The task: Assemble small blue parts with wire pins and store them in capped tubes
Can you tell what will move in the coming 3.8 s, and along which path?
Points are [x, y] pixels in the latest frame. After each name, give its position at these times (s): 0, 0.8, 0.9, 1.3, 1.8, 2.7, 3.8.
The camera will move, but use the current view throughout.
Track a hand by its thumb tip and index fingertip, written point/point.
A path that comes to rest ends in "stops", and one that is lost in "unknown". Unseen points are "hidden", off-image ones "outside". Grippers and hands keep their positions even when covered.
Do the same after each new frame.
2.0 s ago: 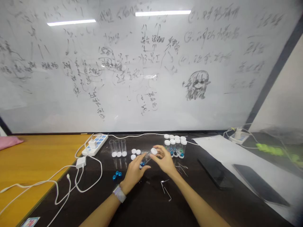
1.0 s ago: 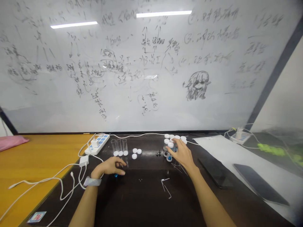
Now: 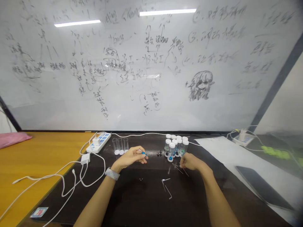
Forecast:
small blue part: [143, 153] [148, 160] [149, 160] [151, 160] [151, 160] [148, 157] [146, 156]
bent wire pin: hidden [156, 152] [157, 150] [156, 151] [154, 153] [148, 150] [146, 149]
left hand: [146, 156]/[146, 154] [151, 163]/[150, 159] [152, 163]/[151, 159] [152, 163]/[153, 158] [153, 163]/[153, 158] [149, 160]/[148, 156] [148, 159]/[146, 155]
right hand: [181, 167]/[181, 168] [158, 155]/[157, 155] [159, 153]/[157, 154] [155, 155]/[154, 154] [154, 156]/[152, 156] [154, 155]/[153, 153] [146, 179]/[145, 179]

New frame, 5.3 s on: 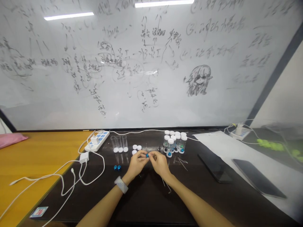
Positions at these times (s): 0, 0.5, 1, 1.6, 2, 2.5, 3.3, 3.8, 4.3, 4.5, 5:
small metal hex key: [165, 175] [165, 175] [165, 175] [165, 175] [165, 175] [165, 175] [152, 152] [151, 153] [151, 153] [151, 153] [152, 156]
right hand: [150, 154]/[149, 155] [151, 156]/[149, 158] [151, 156]/[149, 158] [150, 157]/[150, 159] [152, 155]/[148, 157] [157, 163]/[158, 165] [154, 153]/[154, 152] [151, 152]/[151, 151] [150, 153]/[150, 152] [150, 153]/[150, 153] [152, 156]/[153, 158]

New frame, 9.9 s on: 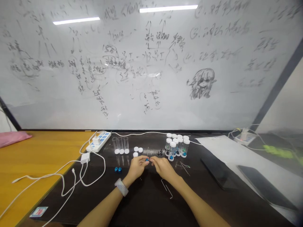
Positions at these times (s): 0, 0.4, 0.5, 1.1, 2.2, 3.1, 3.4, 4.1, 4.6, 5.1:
small metal hex key: [151, 160] [151, 160] [150, 160] [150, 168] stops
left hand: [150, 162]/[149, 159] [150, 162]/[150, 158] [150, 162]/[150, 159] [148, 158]/[146, 157] [146, 157]/[145, 154] [150, 160]/[149, 157] [148, 158]/[147, 155] stops
right hand: [152, 160]/[150, 162] [153, 159]/[150, 162] [153, 159]/[150, 161] [151, 167]/[152, 167] [153, 159]/[151, 160] [147, 162]/[151, 161] [149, 158]/[148, 157] [149, 157]/[151, 156] [150, 157]/[148, 156] [151, 157]/[151, 160]

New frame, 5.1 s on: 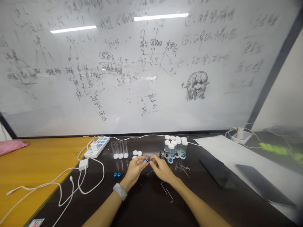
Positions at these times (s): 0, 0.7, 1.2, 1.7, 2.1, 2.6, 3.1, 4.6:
right hand: [150, 161]/[150, 164] [152, 159]/[152, 166] [151, 161]/[150, 161] [151, 162]/[150, 159] [152, 161]/[151, 161] [151, 162]/[150, 157] [154, 159]/[152, 162] [153, 160]/[151, 162]

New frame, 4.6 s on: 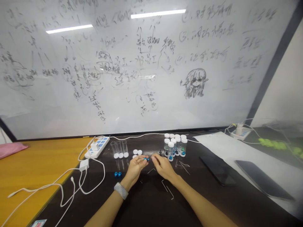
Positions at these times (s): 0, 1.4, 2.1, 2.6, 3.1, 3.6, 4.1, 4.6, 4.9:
small blue part: [147, 159] [146, 159] [146, 160] [145, 162] [151, 165] [152, 166] [152, 158] [150, 155] [144, 157]
bent wire pin: hidden hidden hidden [145, 152] [153, 159] [154, 159] [156, 154] [155, 154] [149, 156]
small black fitting: [149, 160] [148, 160] [148, 161] [145, 165] [149, 168] [151, 169] [150, 160] [148, 156] [141, 158]
open clear tube with white base: [125, 149] [125, 149] [125, 149] [125, 149] [125, 149] [126, 146] [143, 157] [146, 156] [146, 157]
left hand: [147, 160]/[146, 157] [148, 161]/[146, 157] [148, 162]/[147, 159] [147, 159]/[147, 153] [138, 154]/[138, 151] [128, 149]/[129, 147] [147, 162]/[145, 156] [145, 160]/[145, 153] [142, 159]/[144, 153]
right hand: [153, 158]/[151, 160] [151, 161]/[151, 164] [150, 163]/[151, 167] [154, 154]/[151, 157] [153, 154]/[153, 158] [153, 153]/[153, 156] [159, 149]/[158, 150] [158, 151]/[156, 151] [153, 157]/[150, 157]

